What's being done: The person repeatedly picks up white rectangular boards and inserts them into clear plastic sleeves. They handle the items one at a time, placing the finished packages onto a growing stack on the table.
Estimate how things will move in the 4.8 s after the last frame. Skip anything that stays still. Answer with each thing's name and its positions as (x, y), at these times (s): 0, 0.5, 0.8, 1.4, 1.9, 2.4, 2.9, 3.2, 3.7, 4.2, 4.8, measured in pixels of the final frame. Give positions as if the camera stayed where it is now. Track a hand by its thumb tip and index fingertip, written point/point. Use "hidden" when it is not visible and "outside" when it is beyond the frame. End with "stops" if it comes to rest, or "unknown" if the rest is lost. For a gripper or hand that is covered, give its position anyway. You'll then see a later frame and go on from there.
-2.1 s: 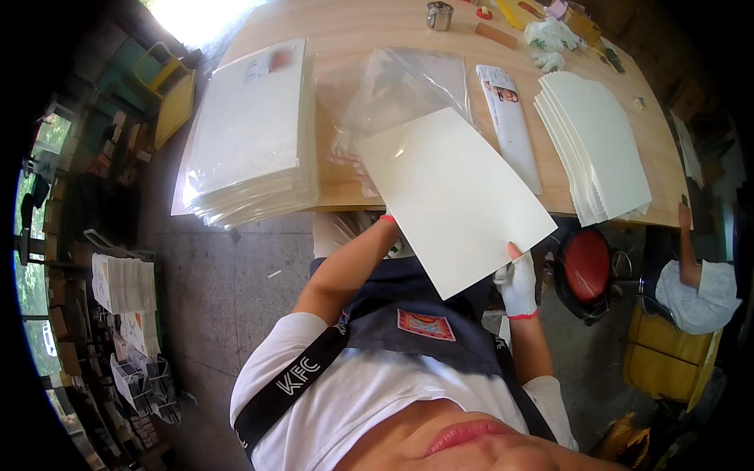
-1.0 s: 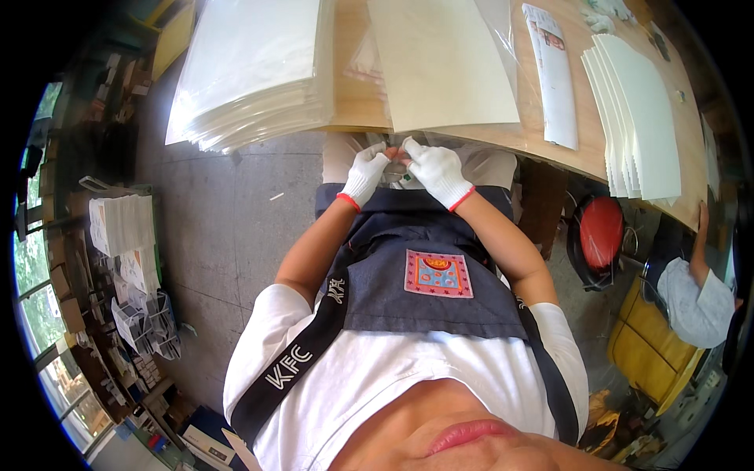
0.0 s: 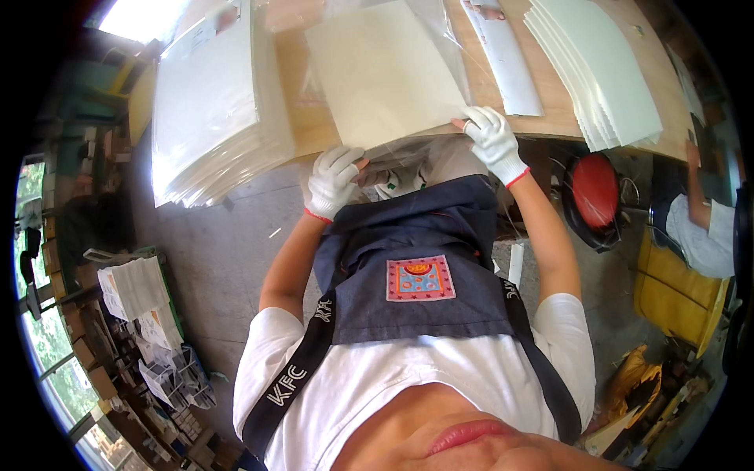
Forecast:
white rectangular board: (384, 73) (378, 99) stops
clear plastic sleeve: (385, 78) (379, 103) (379, 91) stops
sticker label with portrait photo: (485, 9) (485, 9) (485, 9) (510, 99) (512, 101) (533, 168) (584, 166) (628, 170) (396, 40) (389, 47) (381, 49)
white label backing strip: (504, 53) (504, 53) (504, 53) (506, 48) (518, 173) (556, 199) (544, 184) (526, 188) (513, 180) hidden hidden
left hand: (360, 167)/(359, 162) (330, 165)/(328, 168) (365, 162)/(366, 148) (455, 138)/(455, 122) (501, 124)/(502, 117) (537, 168)/(531, 163) (527, 169)/(537, 159) (516, 180)/(523, 161) (332, 55)/(332, 47) (371, 52)/(366, 37) (369, 56)/(362, 38)
right hand: (468, 142)/(462, 122) (465, 127)/(476, 134) (419, 156)/(420, 137) (526, 107)/(527, 101) (509, 253)/(511, 237) (554, 175)/(562, 163) (616, 177)/(612, 175) (654, 173)/(646, 172) (436, 39)/(425, 28) (416, 48)/(406, 40) (367, 36)/(368, 38)

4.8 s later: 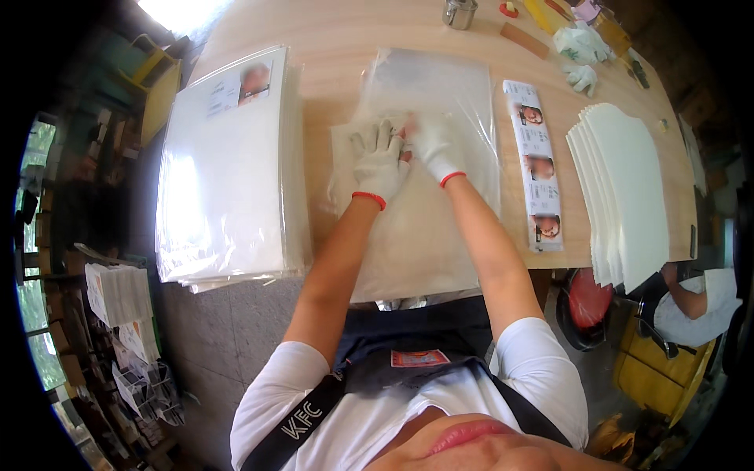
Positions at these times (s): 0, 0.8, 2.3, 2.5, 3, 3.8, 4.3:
white rectangular board: (410, 210) (397, 203) (222, 165) stops
clear plastic sleeve: (410, 212) (397, 203) (222, 165) stops
white rectangular board: (630, 188) (630, 188) (630, 188) (638, 191) (565, 242) (489, 260) (478, 265)
clear plastic sleeve: (434, 92) (434, 92) (434, 92) (434, 92) (409, 135) (414, 132) (415, 129)
sticker label with portrait photo: (412, 135) (407, 142) (251, 79) stops
left hand: (402, 152)/(397, 128) (338, 271)/(330, 256) (405, 239)/(416, 214) (412, 214)/(418, 195) (391, 191)/(399, 185) (380, 206)/(395, 188) (437, 208)/(437, 188)
right hand: (403, 125)/(403, 126) (471, 260)/(462, 269) (640, 266)/(634, 268) (658, 249)/(653, 248) (619, 314)/(616, 291) (527, 332)/(523, 311) (513, 347)/(509, 328)

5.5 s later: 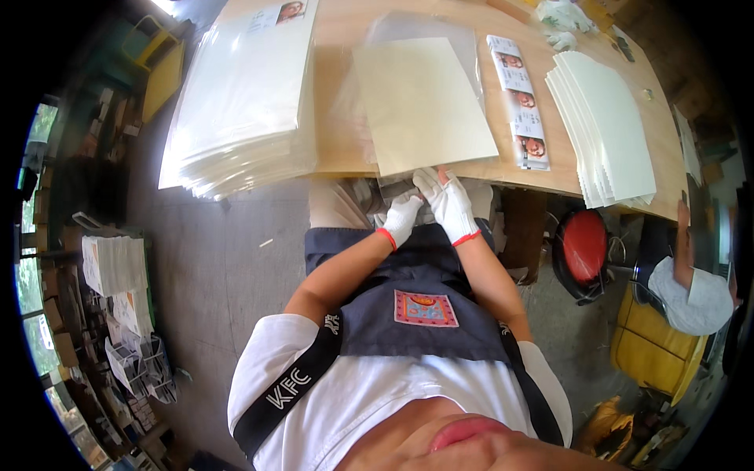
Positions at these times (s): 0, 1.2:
white rectangular board: (422, 104) (409, 115)
clear plastic sleeve: (422, 110) (408, 121)
left hand: (419, 199)/(425, 195) (352, 199)/(355, 191)
right hand: (447, 171)/(433, 169) (509, 232)/(512, 223)

